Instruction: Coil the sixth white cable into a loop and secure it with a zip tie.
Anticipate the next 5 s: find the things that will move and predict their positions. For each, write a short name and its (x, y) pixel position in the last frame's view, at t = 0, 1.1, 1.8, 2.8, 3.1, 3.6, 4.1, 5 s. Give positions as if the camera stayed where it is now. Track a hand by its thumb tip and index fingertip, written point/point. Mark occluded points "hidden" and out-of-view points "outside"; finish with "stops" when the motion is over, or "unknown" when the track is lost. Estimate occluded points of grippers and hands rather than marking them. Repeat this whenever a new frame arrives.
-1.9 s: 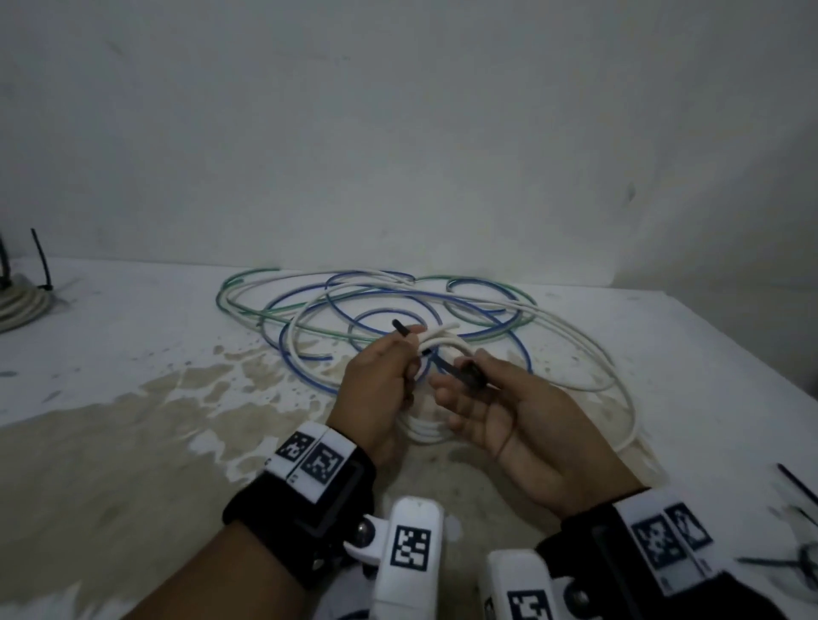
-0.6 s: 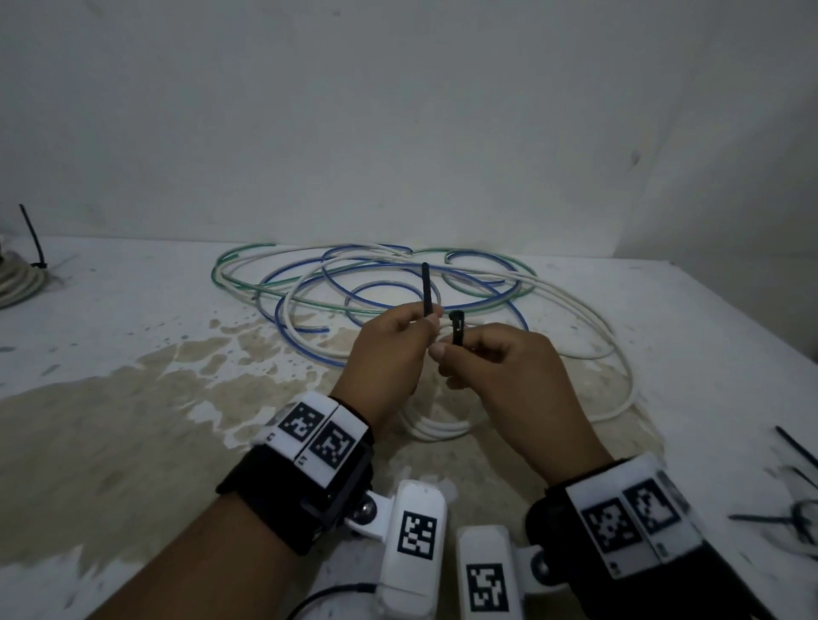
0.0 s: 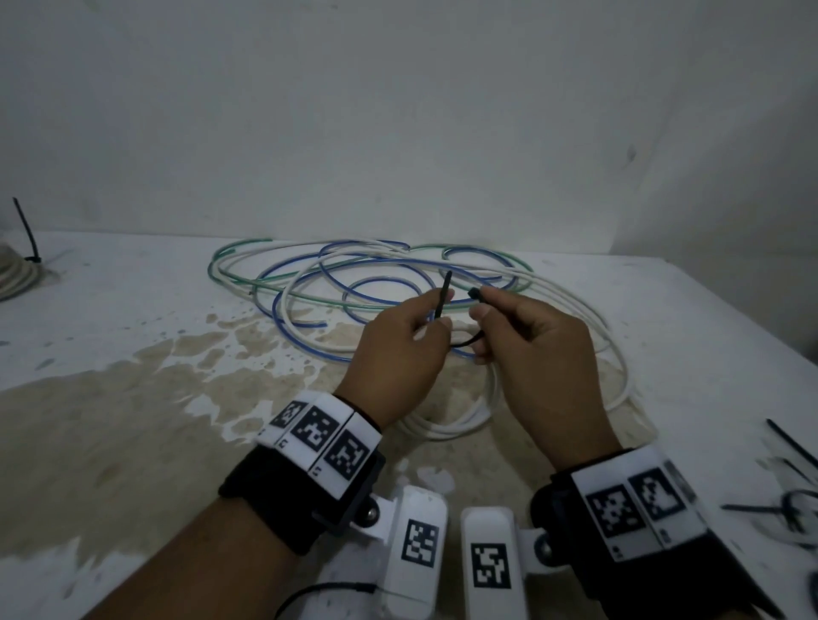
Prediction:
white cable: (460, 419) (472, 421) (479, 424) (488, 400) (493, 415) (493, 422) (489, 398) (476, 415)
black zip tie: (454, 326) (478, 328) (483, 318) (502, 298) (510, 297) (504, 297) (528, 278) (511, 305)
left hand: (446, 312)/(461, 290) (459, 322)/(479, 310) (473, 327)/(479, 358) (477, 333)/(473, 355) (468, 308)/(480, 315) (485, 311)/(496, 309) (498, 328)/(495, 327) (488, 338)/(486, 329)
right hand: (480, 304)/(473, 281) (487, 300)/(475, 305) (478, 310)/(484, 322) (478, 323)/(487, 340) (491, 303)/(490, 313) (486, 301)/(484, 324) (519, 280)/(510, 297) (485, 314)/(479, 320)

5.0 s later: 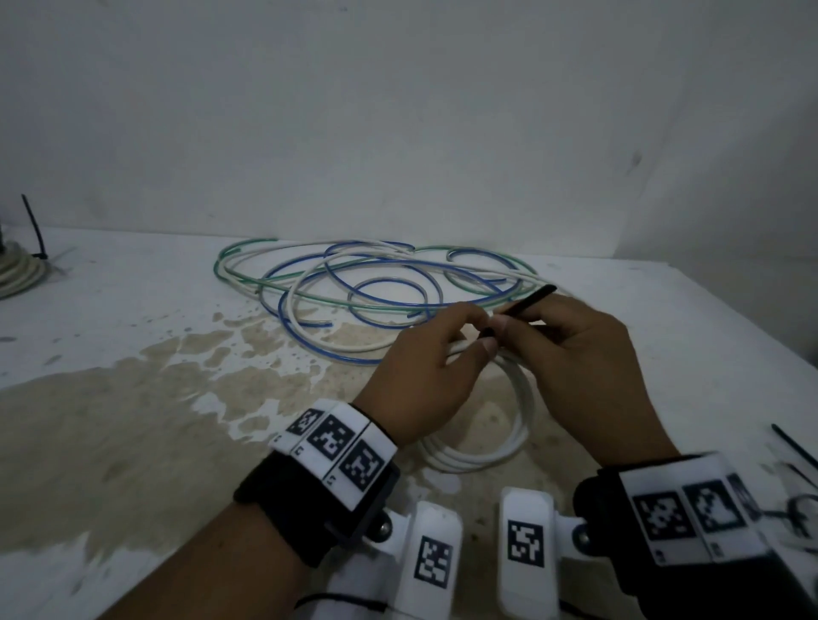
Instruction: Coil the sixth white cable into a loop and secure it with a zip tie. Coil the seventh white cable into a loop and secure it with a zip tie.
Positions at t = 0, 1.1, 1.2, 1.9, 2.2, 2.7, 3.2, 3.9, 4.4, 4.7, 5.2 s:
white cable: (483, 415) (476, 390) (477, 390) (484, 404) (475, 392) (480, 337) (304, 324) outside outside outside outside
black zip tie: (519, 307) (496, 300) (493, 299) (519, 297) (484, 295) (543, 269) (405, 274) outside (44, 102) outside outside
left hand: (496, 339)/(494, 330) (471, 323)/(474, 313) (471, 319)/(473, 313) (478, 327)/(487, 325) (457, 318)/(461, 325) (446, 308)/(461, 324) (258, 281)/(288, 308) outside outside outside outside
right hand: (494, 315)/(488, 321) (494, 329)/(485, 316) (491, 326)/(486, 314) (491, 309)/(489, 304) (488, 333)/(484, 316) (523, 319)/(517, 316) (362, 304)/(354, 315) (6, 222)/outside (43, 141)/(43, 138) (2, 191)/outside outside

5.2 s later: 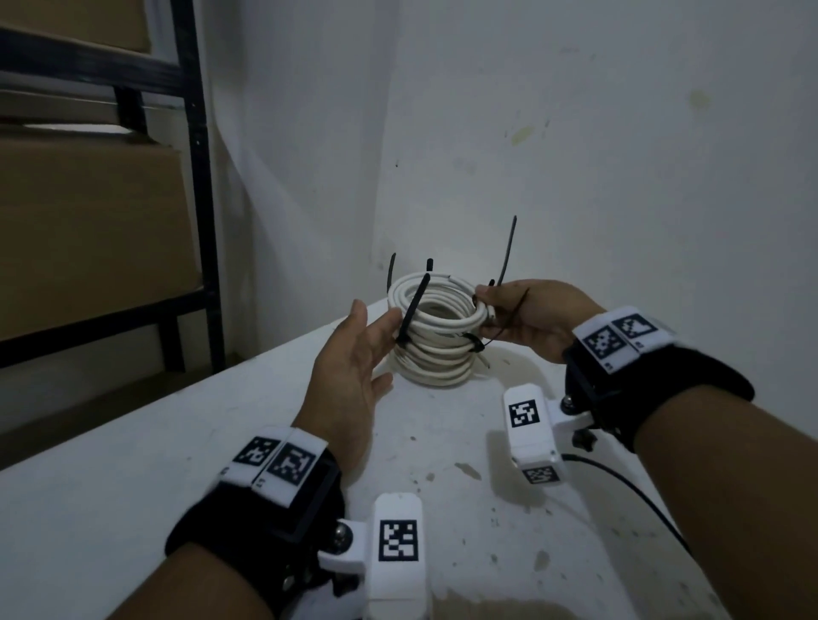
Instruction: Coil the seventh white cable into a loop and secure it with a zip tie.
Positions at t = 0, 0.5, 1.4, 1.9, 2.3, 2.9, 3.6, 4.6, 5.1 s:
black zip tie: (506, 258) (510, 267) (512, 283) stops
left hand: (359, 306)/(399, 309) (366, 304)/(387, 303) (314, 284)/(340, 280) outside outside outside outside unknown
right hand: (475, 294)/(477, 300) (482, 295)/(480, 306) (743, 464)/(734, 471) unknown

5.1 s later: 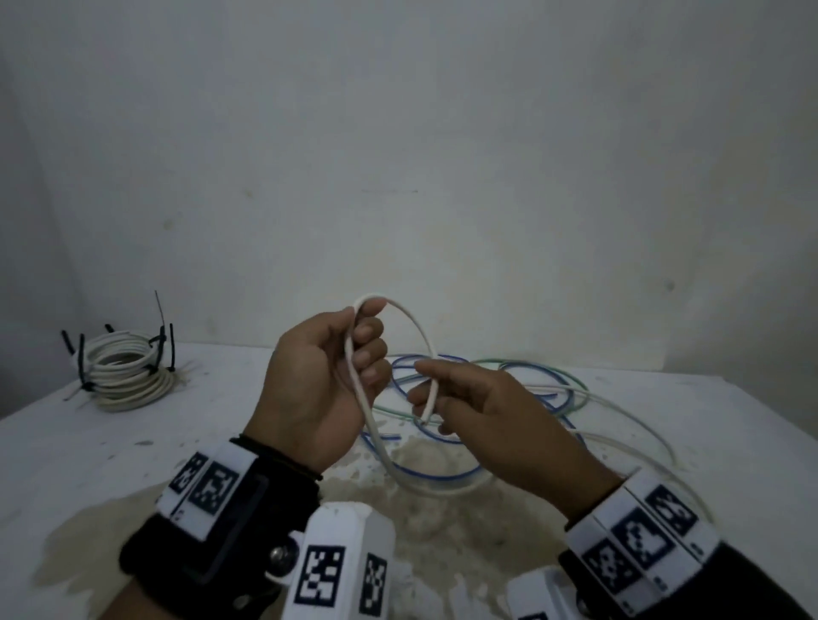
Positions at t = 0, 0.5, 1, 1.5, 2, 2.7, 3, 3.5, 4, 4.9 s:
white cable: (377, 441) (394, 460) (404, 425) (377, 371) (330, 399) (349, 299) (363, 348) (368, 378) (380, 382) (399, 360)
left hand: (352, 305)/(385, 301) (362, 333)/(393, 339) (382, 341)/(420, 338) (340, 311)/(353, 323) (269, 317)/(278, 334) (321, 339)/(342, 356) (331, 333)/(374, 336) (332, 323)/(349, 355) (339, 335)/(355, 358) (393, 343)/(415, 336)
right hand: (430, 387)/(403, 364) (452, 343)/(445, 348) (403, 377)/(396, 398) (357, 437)/(370, 467) (486, 426)/(519, 454) (359, 267)/(367, 301) (350, 339)/(345, 361) (367, 438)/(348, 423) (380, 453)/(373, 452) (379, 391)/(367, 383)

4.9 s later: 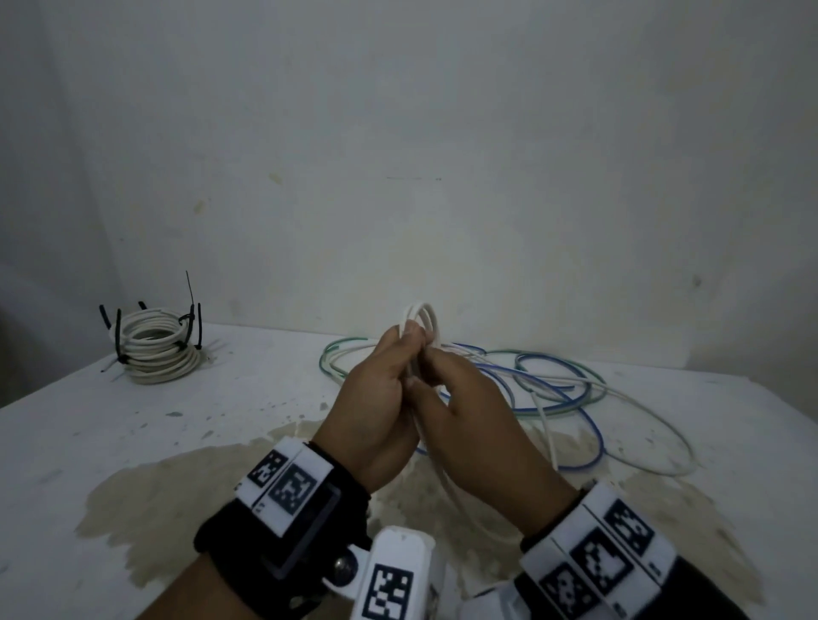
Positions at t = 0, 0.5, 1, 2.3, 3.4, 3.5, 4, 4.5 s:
white cable: (418, 345) (449, 327) (541, 316) (518, 487) (513, 471) (516, 469) (522, 507) (534, 514)
left hand: (417, 324)/(438, 320) (435, 332)/(448, 343) (500, 409)/(515, 412) (520, 426)/(542, 436) (498, 411)/(512, 432) (497, 406)/(516, 424) (500, 418)/(517, 456) (511, 431)/(526, 471)
right hand: (402, 369)/(391, 362) (459, 332)/(438, 355) (572, 304)/(548, 311) (528, 439)/(534, 454) (554, 425)/(525, 429) (559, 421)/(527, 429) (526, 453)/(503, 441) (539, 448)/(513, 441)

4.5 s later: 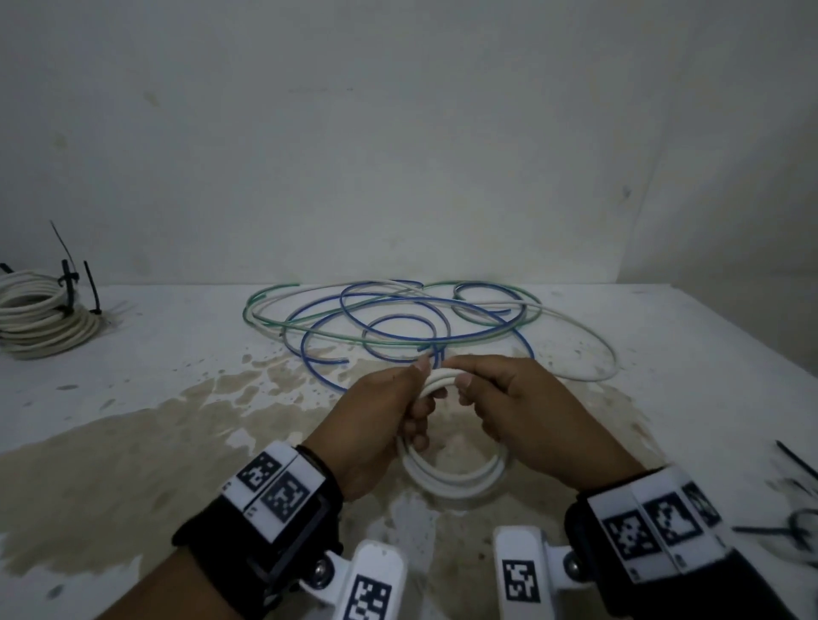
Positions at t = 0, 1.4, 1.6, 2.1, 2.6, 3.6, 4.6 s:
white cable: (452, 435) (513, 445) (511, 445) (504, 445) (501, 440) (455, 396) (420, 381)
black zip tie: hidden hidden outside outside outside (532, 349) (423, 358)
left hand: (428, 356)/(445, 394) (485, 381)/(471, 398) (479, 381)/(467, 402) (473, 385)/(463, 405) (468, 381)/(462, 400) (410, 354)/(422, 358) (390, 343)/(393, 359)
right hand: (456, 369)/(430, 365) (768, 411)/(761, 425) (803, 487)/(798, 490) outside (799, 590)/outside (550, 346)/(546, 359) (451, 342)/(443, 364)

